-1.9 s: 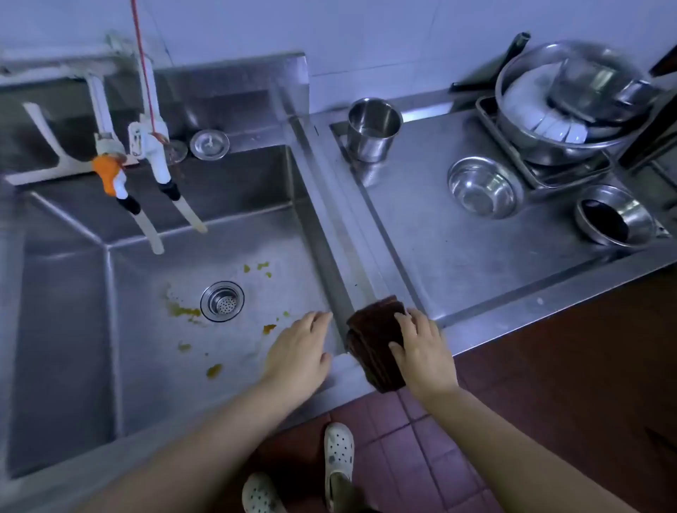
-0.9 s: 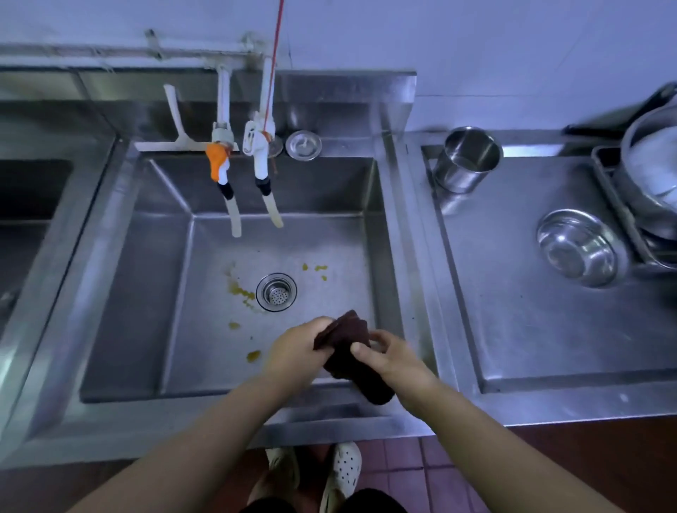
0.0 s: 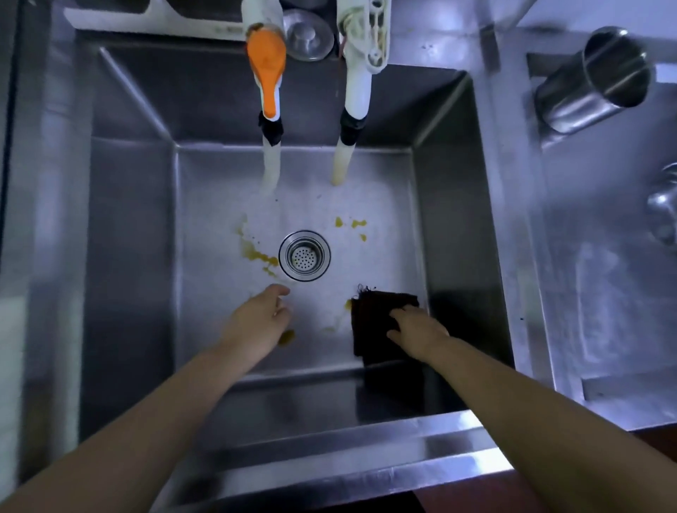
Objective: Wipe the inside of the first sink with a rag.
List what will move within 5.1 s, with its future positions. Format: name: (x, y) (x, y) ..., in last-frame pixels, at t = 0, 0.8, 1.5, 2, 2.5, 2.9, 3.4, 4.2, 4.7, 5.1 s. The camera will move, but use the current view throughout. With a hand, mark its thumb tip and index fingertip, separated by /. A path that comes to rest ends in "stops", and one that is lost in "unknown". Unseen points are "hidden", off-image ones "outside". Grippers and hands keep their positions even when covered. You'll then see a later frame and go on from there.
dark brown rag: (382, 325) (392, 221) (368, 231) (358, 276) (336, 177) (344, 204) (331, 328) (279, 318) (264, 181) (252, 260)
left hand: (284, 304)/(289, 288) (315, 279)/(326, 261) (299, 320)/(310, 268) (279, 288)/(240, 248) (239, 280)/(229, 251) (235, 282)/(229, 252) (221, 284)/(222, 254) (122, 205)/(126, 196) (110, 212)/(134, 206) (105, 211)/(127, 210)
right hand: (387, 330)/(391, 313) (374, 236)/(385, 205) (356, 256)/(347, 218) (340, 301)/(339, 276) (318, 198)/(315, 167) (322, 226)/(323, 200) (326, 356)/(303, 341) (273, 344)/(246, 321) (245, 206)/(237, 175) (235, 292)/(231, 254)

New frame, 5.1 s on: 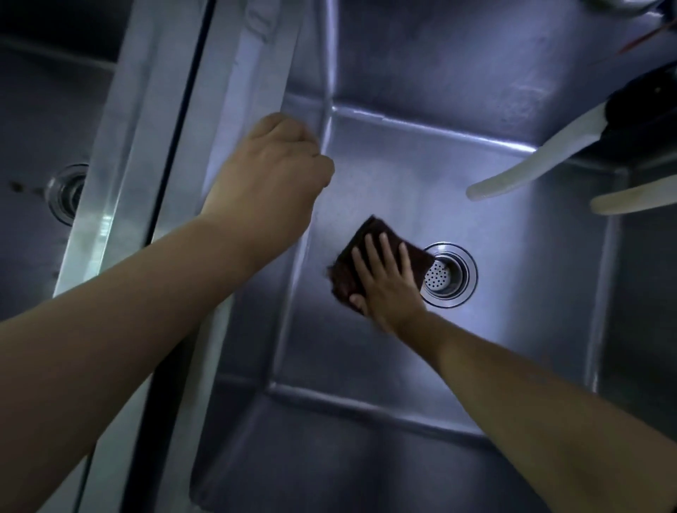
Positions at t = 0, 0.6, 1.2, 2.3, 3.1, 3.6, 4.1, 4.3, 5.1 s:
dark brown rag: (379, 265) (350, 287) (352, 138) (327, 363) (331, 271) (495, 221) (436, 197) (353, 175) (360, 144)
left hand: (277, 182)/(300, 185) (275, 105)/(280, 61) (280, 105)/(288, 66) (280, 104)/(279, 93) (282, 112)/(280, 110) (354, 232)/(355, 221) (349, 308)/(337, 241) stops
right hand: (355, 299)/(361, 254) (341, 323)/(322, 280) (321, 156)/(327, 111) (336, 396)/(307, 387) (321, 305)/(300, 270) (467, 238)/(469, 209) (411, 220)/(429, 171) (326, 192)/(330, 155) (338, 162)/(336, 124)

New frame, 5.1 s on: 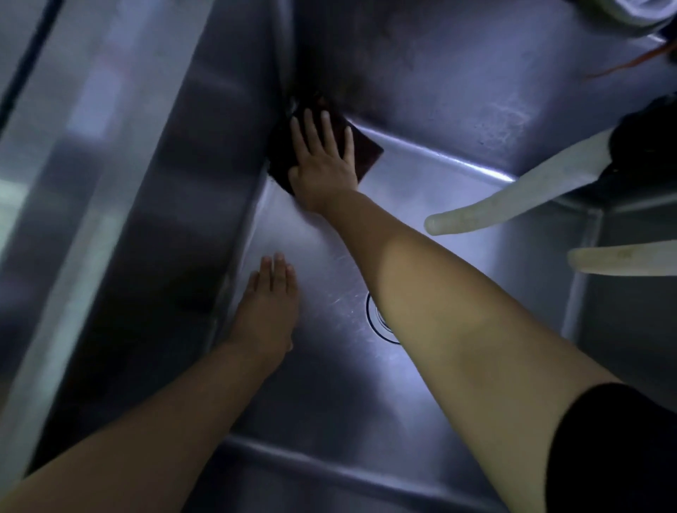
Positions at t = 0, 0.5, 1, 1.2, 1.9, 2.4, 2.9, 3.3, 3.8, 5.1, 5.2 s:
dark brown rag: (320, 148) (474, 208) (530, 263) (455, 242) (351, 226) (535, 327) (453, 277) (320, 255) (356, 290) (468, 404) (439, 401)
left hand: (289, 331)/(285, 257) (305, 307)/(315, 271) (288, 375)/(290, 295) (295, 352)/(300, 280) (298, 338)/(307, 281) (305, 351)/(309, 288) (260, 357)/(259, 303) (232, 349)/(238, 317) (217, 350)/(232, 332) (283, 370)/(304, 318) (261, 354)/(284, 303)
right hand: (293, 165)/(294, 121) (437, 216)/(456, 180) (499, 250)/(533, 228) (420, 233)/(449, 204) (321, 247)/(323, 203) (500, 326)/(524, 291) (416, 275)/(444, 244) (285, 277)/(293, 232) (329, 315)/(334, 269) (427, 416)/(446, 373) (400, 416)/(416, 369)

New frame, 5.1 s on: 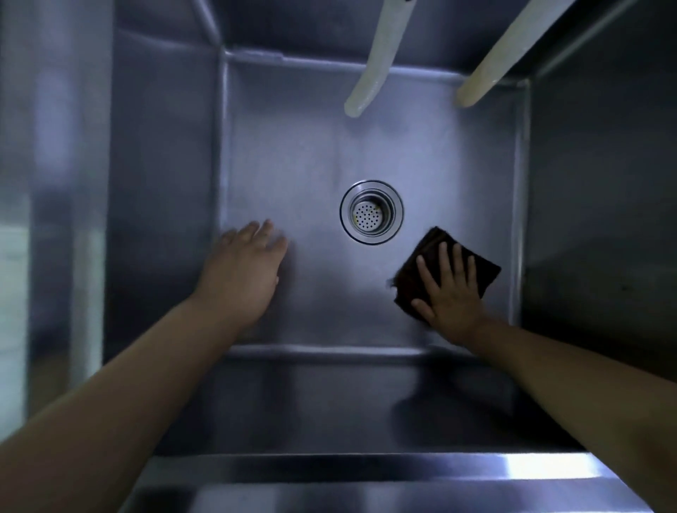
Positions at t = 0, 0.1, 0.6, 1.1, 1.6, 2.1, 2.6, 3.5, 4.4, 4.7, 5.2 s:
dark brown rag: (444, 275) (419, 278) (266, 260) (358, 285) (486, 284) (361, 301) (265, 313) (476, 283) (390, 214) (386, 217) (390, 214)
left hand: (277, 270)/(285, 227) (253, 253)/(261, 212) (157, 254)/(167, 247) (191, 266)/(196, 269) (252, 299)/(256, 291) (161, 305)/(177, 283) (161, 304)/(171, 308) (323, 284)/(328, 269) (331, 254)/(354, 208) (331, 253)/(354, 206) (338, 250)/(359, 206)
right hand: (412, 293)/(422, 258) (390, 297)/(396, 261) (243, 295)/(228, 251) (343, 315)/(330, 276) (454, 306)/(465, 264) (354, 342)/(332, 294) (260, 345)/(234, 321) (444, 310)/(453, 264) (358, 238)/(360, 207) (361, 233)/(357, 213) (373, 239)/(369, 216)

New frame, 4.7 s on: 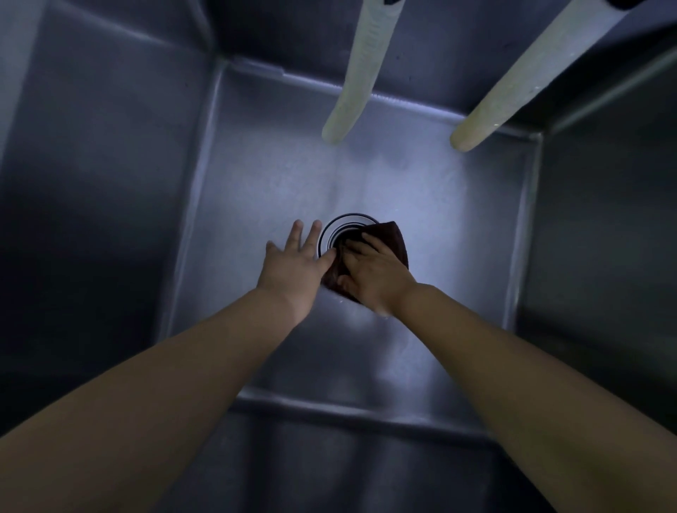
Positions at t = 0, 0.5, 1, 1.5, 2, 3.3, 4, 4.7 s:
dark brown rag: (367, 257) (372, 254) (373, 253) (369, 253) (387, 263) (420, 217) (270, 184) (452, 222)
left hand: (300, 288)/(333, 240) (308, 286)/(338, 240) (305, 293)/(339, 240) (306, 305)/(342, 229) (306, 303)/(343, 231) (257, 300)/(248, 228) (197, 278)/(192, 231) (239, 300)/(247, 254)
right hand: (336, 271)/(337, 247) (348, 280)/(349, 252) (334, 276)/(345, 257) (328, 267)/(338, 240) (362, 294)/(368, 268) (382, 241)/(393, 203) (242, 208)/(227, 174) (419, 239)/(423, 207)

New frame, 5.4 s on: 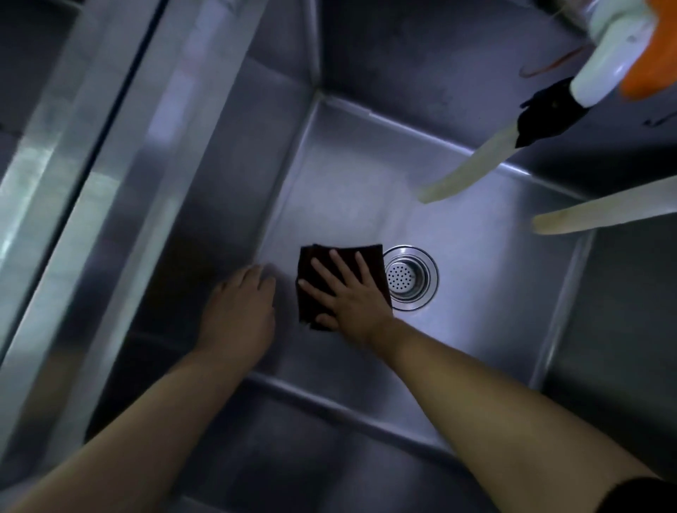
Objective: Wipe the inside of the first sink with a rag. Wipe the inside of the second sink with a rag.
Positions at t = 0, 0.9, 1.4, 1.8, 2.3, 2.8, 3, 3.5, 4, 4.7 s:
dark brown rag: (342, 286) (490, 263) (392, 196) (374, 318) (336, 397) outside outside outside outside (81, 164)
left hand: (255, 327)/(260, 293) (286, 322)/(292, 286) (285, 309)/(285, 277) (286, 322)/(286, 291) (176, 455)/(191, 381) outside outside outside outside outside
right hand: (323, 315)/(310, 281) (450, 280)/(461, 245) (358, 216)/(358, 178) (361, 352)/(343, 335) (359, 423)/(324, 377) outside outside outside outside (59, 167)/(89, 143)

